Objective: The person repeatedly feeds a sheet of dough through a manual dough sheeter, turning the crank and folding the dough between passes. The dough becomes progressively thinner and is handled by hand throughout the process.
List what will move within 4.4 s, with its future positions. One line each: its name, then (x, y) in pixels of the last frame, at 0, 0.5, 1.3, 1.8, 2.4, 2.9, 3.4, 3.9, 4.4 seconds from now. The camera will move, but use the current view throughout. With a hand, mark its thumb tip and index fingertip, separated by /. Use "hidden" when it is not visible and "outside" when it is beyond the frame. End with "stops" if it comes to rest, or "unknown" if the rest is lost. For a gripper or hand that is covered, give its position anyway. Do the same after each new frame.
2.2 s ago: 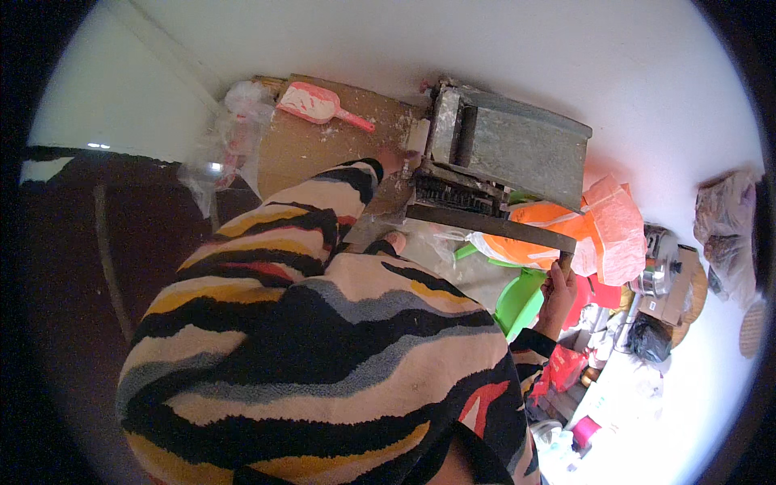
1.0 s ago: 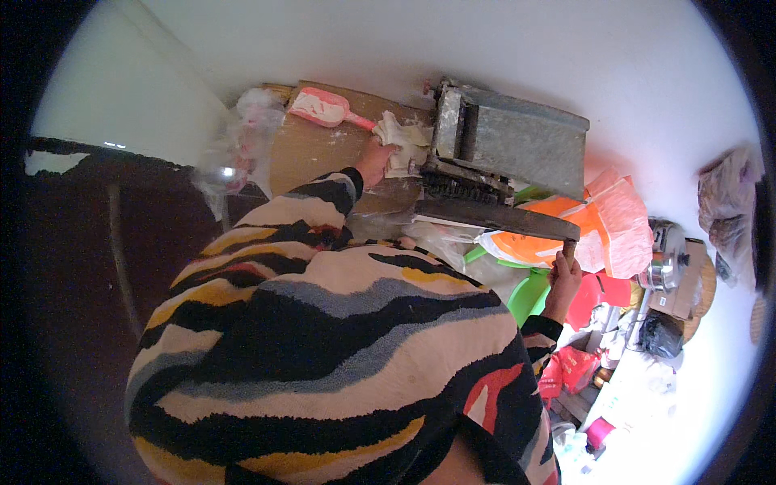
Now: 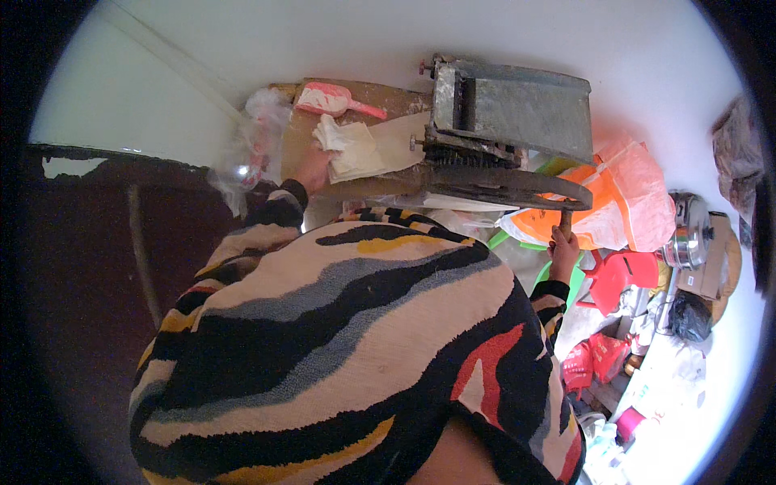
sheet of dough: (364, 148) (361, 147) (361, 149) (364, 147) (365, 148) (358, 147) (353, 147) (344, 146) (345, 150)
left hand: (341, 151)/(341, 141) (315, 156)/(316, 152) (294, 157)/(279, 147) (337, 160)/(326, 147) (328, 154)/(323, 149) (278, 142)/(288, 136) (277, 135)/(286, 130) (294, 138)/(302, 135) (291, 140)/(298, 135)
right hand: (555, 227)/(558, 231) (534, 234)/(539, 237) (504, 250)/(509, 247) (441, 236)/(438, 234) (399, 194)/(402, 191) (407, 169)/(408, 173) (402, 155)/(400, 164) (354, 178)/(356, 178) (396, 159)/(415, 151)

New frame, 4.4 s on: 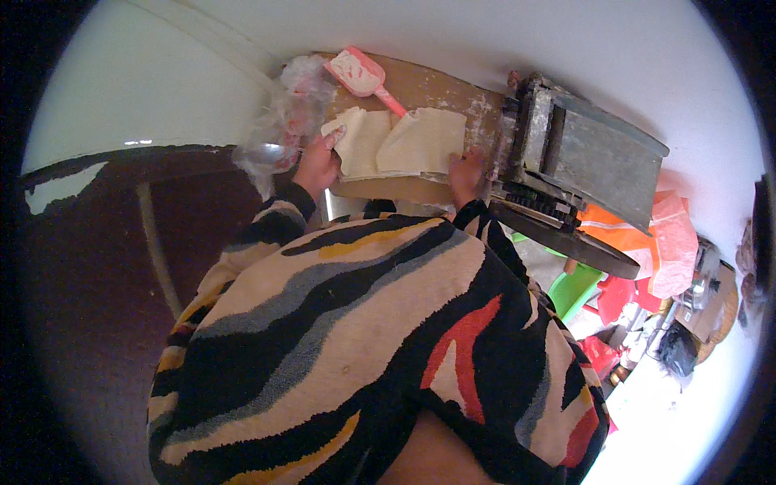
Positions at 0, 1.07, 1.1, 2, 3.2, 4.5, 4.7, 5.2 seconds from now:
sheet of dough: (398, 142) (429, 159) (430, 161) (378, 182) (591, 149) (613, 10) (707, 128) (672, 135)
left hand: (340, 128)/(347, 121) (355, 116)/(363, 100) (359, 116)/(366, 99) (463, 188)/(465, 158) (348, 140)/(354, 123) (448, 139)/(463, 120) (426, 114)/(468, 121) (477, 118)/(488, 120)
right hand: (448, 155)/(468, 148) (493, 171)/(489, 145) (496, 173)/(490, 144) (469, 170)/(453, 155) (727, 108)/(684, 35) unknown

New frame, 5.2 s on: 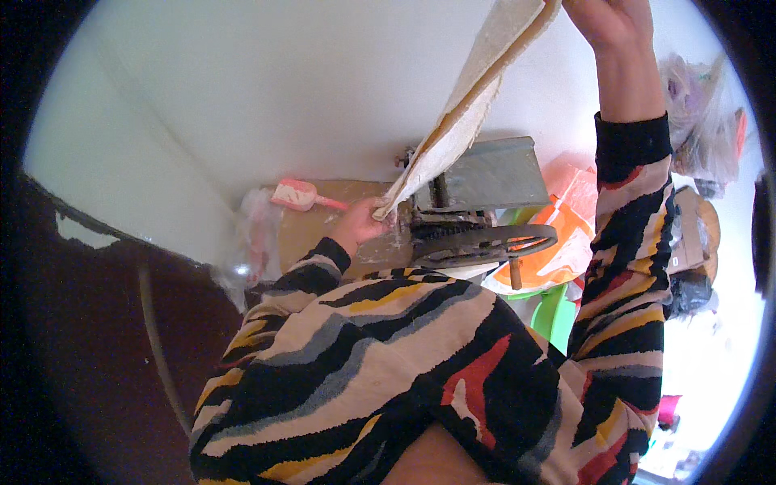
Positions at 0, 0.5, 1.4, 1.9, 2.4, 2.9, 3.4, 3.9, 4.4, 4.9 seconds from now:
sheet of dough: (467, 109) (496, 138) (448, 171) (448, 182) (472, 170) (511, 132) (481, 169) (483, 175) stops
left hand: (380, 199)/(389, 198) (381, 189)/(397, 188) (340, 156)/(347, 152) (345, 154)/(354, 148) (408, 108)/(413, 104) (500, 82)/(503, 79) (434, 157)/(438, 153) (435, 178)/(434, 171) (430, 176)/(425, 164) (423, 172)/(430, 169)
right hand: outside (609, 17)/(600, 16) (546, 146)/(540, 141) (543, 176)/(542, 171) (479, 208)/(468, 199) (475, 166)/(486, 141) (500, 185)/(502, 171) (497, 193)/(499, 181) (495, 195)/(498, 182) (498, 208)/(504, 191)

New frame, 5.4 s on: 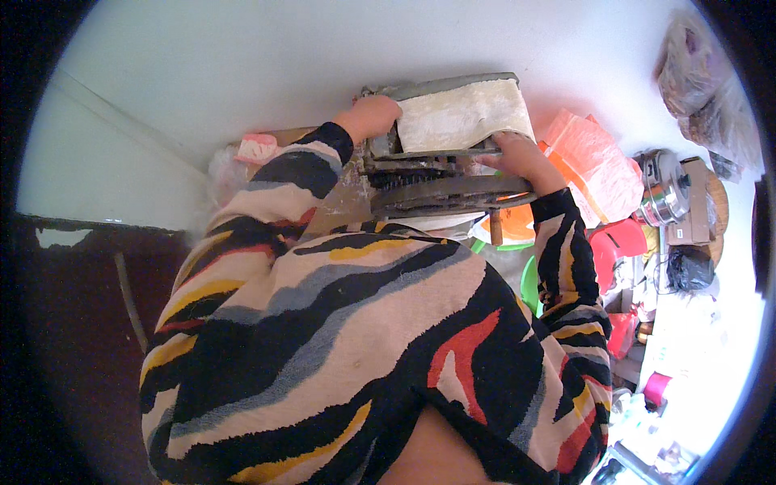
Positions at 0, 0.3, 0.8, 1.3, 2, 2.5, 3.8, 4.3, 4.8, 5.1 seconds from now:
metal crank wheel with wooden handle: (455, 196) (455, 196) (455, 196) (455, 196) (459, 199) (449, 191) (451, 196) (451, 200) (452, 211) (457, 214)
left hand: (384, 121)/(391, 121) (390, 148)/(403, 148) (387, 151)/(392, 150) (383, 132)/(386, 131) (379, 116)/(381, 117) (377, 110)/(385, 113) (389, 146)/(388, 145) (385, 115)/(396, 114) (387, 116)/(403, 111) (389, 117)/(403, 113)
right hand: (479, 160)/(488, 136) (487, 158)/(492, 139) (496, 156)/(495, 144) (512, 150)/(511, 143) (534, 199)/(537, 190) (497, 229)/(502, 223) (483, 234)/(487, 227) (489, 219)/(500, 214) (457, 232)/(462, 215) (405, 233)/(410, 216)

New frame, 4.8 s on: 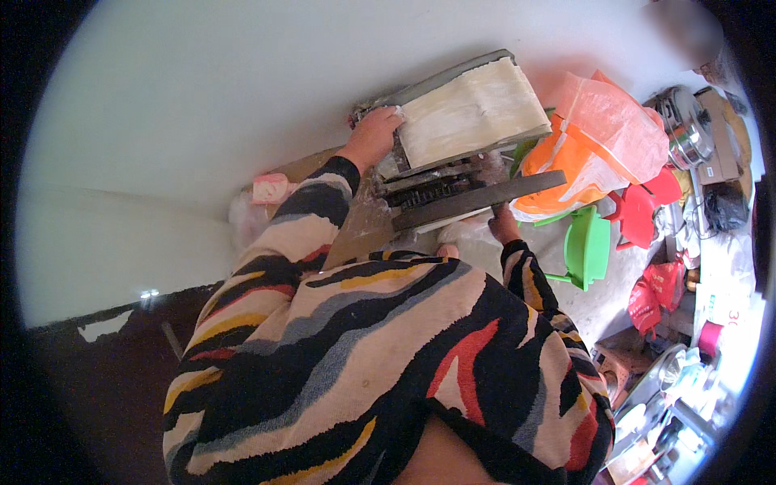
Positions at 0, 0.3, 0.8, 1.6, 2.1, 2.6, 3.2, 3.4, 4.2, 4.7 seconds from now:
right hand: (489, 221)/(490, 202) (438, 233)/(439, 215) (400, 246)/(405, 243) (553, 201)/(559, 196) (453, 237)/(452, 223) (399, 260)/(403, 254) (556, 208)/(564, 201) (535, 211)/(539, 199) (460, 234)/(466, 222) (461, 235)/(467, 223)

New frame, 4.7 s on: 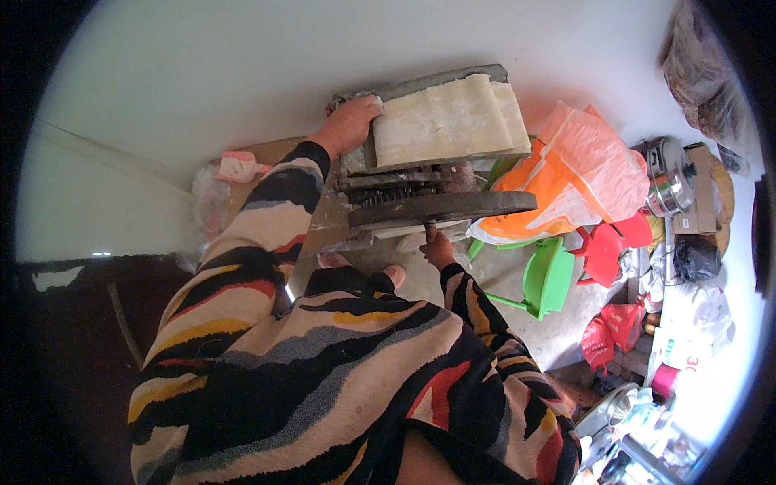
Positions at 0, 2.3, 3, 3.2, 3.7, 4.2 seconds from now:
right hand: (421, 246)/(429, 235) (363, 247)/(369, 249) (436, 251)/(433, 245) (363, 250)/(362, 253) (496, 237)/(499, 228) (408, 243)/(413, 224)

